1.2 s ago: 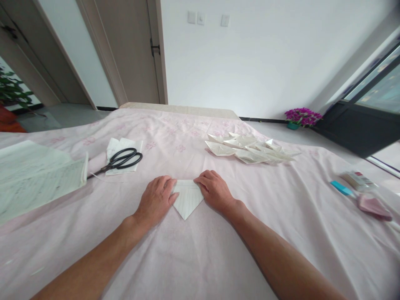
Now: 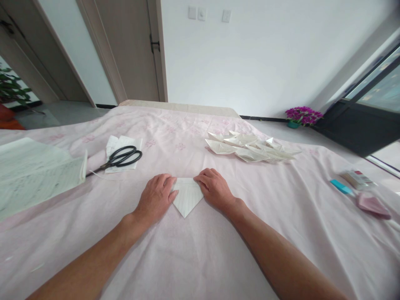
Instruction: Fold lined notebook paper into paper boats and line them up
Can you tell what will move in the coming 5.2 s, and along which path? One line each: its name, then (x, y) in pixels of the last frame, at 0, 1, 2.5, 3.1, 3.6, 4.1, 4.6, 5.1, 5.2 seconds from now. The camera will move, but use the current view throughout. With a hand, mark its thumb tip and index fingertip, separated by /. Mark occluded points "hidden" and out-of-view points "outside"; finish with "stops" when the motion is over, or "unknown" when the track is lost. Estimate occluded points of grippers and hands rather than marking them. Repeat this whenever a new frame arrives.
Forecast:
left hand: (175, 190)/(176, 181) (175, 190)/(177, 181) (176, 191)/(178, 181) (184, 204)/(184, 184) (192, 216)/(198, 196) (183, 199)/(182, 180) (178, 196)/(176, 181) (174, 191)/(172, 179) (174, 191)/(172, 179)
right hand: (200, 181)/(194, 182) (200, 181)/(194, 181) (200, 181)/(194, 181) (196, 185)/(192, 179) (199, 180)/(194, 174) (203, 178)/(197, 175) (194, 192)/(193, 181) stops

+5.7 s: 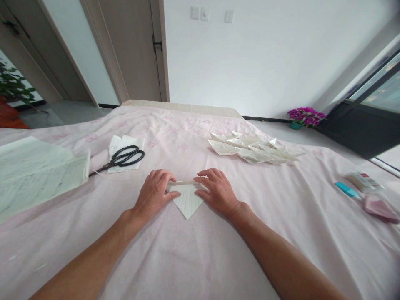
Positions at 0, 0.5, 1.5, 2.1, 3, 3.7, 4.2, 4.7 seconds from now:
right hand: (197, 191)/(194, 181) (198, 190)/(195, 177) (199, 188)/(195, 182) (201, 186)/(198, 179) stops

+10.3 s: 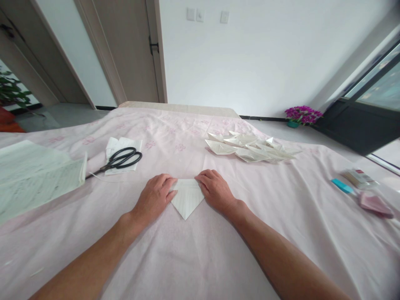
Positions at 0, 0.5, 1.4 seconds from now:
left hand: (174, 190)/(177, 182) (174, 190)/(177, 182) (185, 203)/(183, 182)
right hand: (200, 182)/(195, 180) (201, 182)/(195, 181) (191, 194)/(189, 178)

